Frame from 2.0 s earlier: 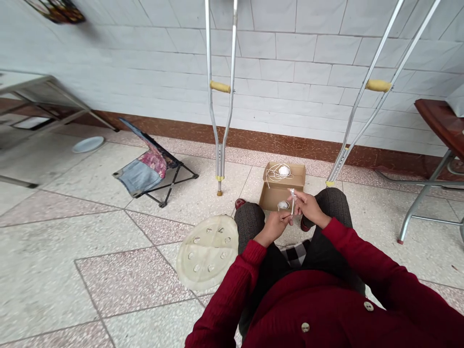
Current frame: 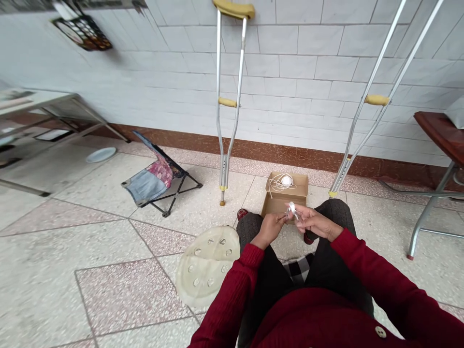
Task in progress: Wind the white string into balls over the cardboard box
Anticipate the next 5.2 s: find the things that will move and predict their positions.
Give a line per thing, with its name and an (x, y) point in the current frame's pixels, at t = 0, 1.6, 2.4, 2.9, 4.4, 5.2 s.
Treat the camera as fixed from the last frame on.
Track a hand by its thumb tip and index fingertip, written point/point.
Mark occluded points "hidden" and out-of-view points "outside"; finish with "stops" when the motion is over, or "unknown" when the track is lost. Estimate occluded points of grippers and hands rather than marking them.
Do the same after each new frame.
white string bundle: (292, 208) (291, 220) (289, 221) hidden (296, 198) (295, 225)
right hand: (298, 225)/(287, 205) (294, 224)/(291, 226) (293, 224)/(287, 226) unknown

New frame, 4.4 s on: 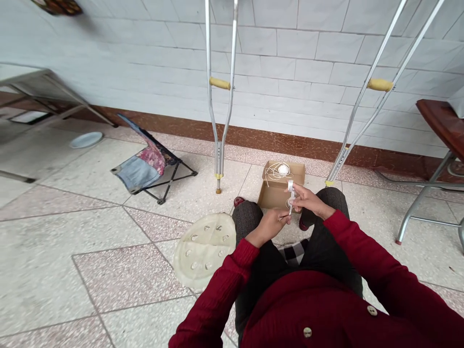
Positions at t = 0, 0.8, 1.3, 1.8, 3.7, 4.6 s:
white string bundle: (291, 188) (289, 214) (288, 206) (289, 196) (286, 210) (291, 184)
left hand: (290, 216)/(289, 223) (282, 198)/(281, 207) (284, 200)/(285, 206) (285, 203)/(286, 210) (284, 201)/(284, 207) (290, 210)/(290, 218)
right hand: (291, 203)/(286, 184) (298, 228)/(284, 210) (295, 223)/(283, 204) (293, 217)/(284, 194) unknown

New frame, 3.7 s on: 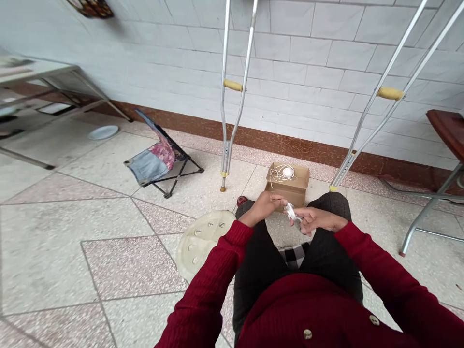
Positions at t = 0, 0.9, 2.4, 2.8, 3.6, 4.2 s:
white string bundle: (290, 211) (296, 186) (293, 201) (294, 203) stops
left hand: (289, 201)/(289, 208) (294, 211)/(293, 219) (288, 203)/(291, 192) (290, 202)/(292, 199) (292, 206)/(294, 199) (292, 201)/(293, 198)

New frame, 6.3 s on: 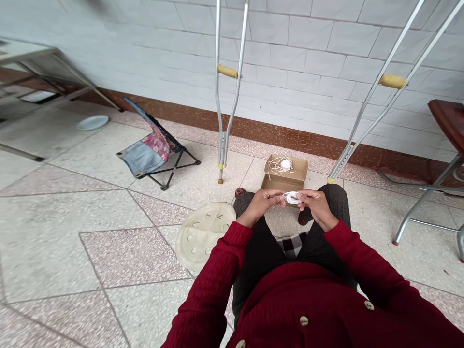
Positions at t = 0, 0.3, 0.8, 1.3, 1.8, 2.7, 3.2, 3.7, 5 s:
white string bundle: (292, 198) (292, 194) (290, 198) (289, 202) (286, 200) (294, 194) (292, 198) (295, 186) (276, 182)
left hand: (285, 196)/(288, 195) (287, 195)/(287, 204) (288, 201)/(289, 204) (284, 198)/(291, 200) (288, 205)/(289, 214) (295, 208)/(293, 218) (296, 210)/(294, 219) (292, 199)/(293, 209) (280, 183)/(281, 195)
right hand: (297, 195)/(295, 194) (296, 191)/(294, 190) (295, 197)/(292, 196) (296, 203)/(295, 203) (289, 201)/(292, 201) (296, 196)/(299, 195) (296, 200)/(299, 199) (300, 188)/(300, 187) (282, 186)/(281, 185)

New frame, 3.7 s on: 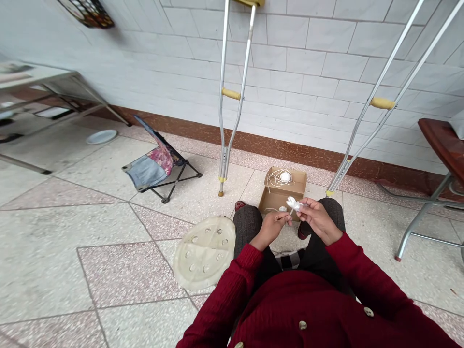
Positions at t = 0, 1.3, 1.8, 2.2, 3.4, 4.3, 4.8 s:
white string bundle: (293, 203) (275, 199) (276, 202) (276, 206) (277, 210) (276, 212) (278, 216)
left hand: (291, 216)/(291, 226) (278, 201)/(280, 213) (276, 201)/(278, 215) (279, 209)/(282, 212) (274, 206)/(276, 213) (277, 218)/(277, 226) (273, 220)/(276, 222)
right hand: (298, 206)/(298, 205) (281, 203)/(280, 202) (282, 201)/(283, 202) (279, 204)/(280, 206) (281, 212)/(280, 205) (278, 218)/(277, 213) (277, 221)/(280, 218)

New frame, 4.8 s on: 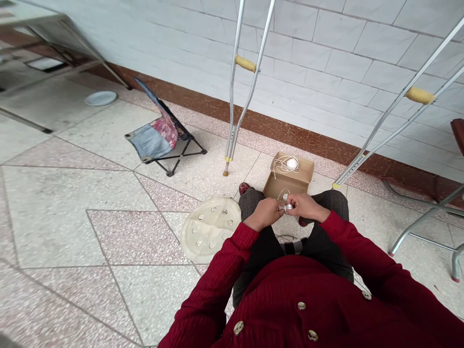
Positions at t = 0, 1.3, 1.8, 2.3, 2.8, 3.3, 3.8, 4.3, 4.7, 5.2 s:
white string bundle: (288, 207) (295, 210) (293, 227) (293, 186) (292, 194) (291, 206) (293, 193) (294, 203) (295, 218) (295, 191)
left hand: (282, 210)/(284, 212) (290, 203)/(288, 211) (287, 209)/(286, 217) (293, 206)/(292, 216) (292, 204)/(291, 213) (290, 199)/(286, 206) (292, 207)/(290, 215) (293, 202)/(290, 207) (287, 205)/(288, 211) (294, 207)/(293, 216)
right hand: (287, 211)/(290, 209) (295, 212)/(299, 210) (297, 222)/(299, 220) (298, 187)/(301, 188) (298, 195)/(300, 194) (295, 207)/(298, 205) (298, 193)/(301, 194) (296, 205)/(301, 204) (300, 216)/(300, 213) (301, 193)/(304, 194)

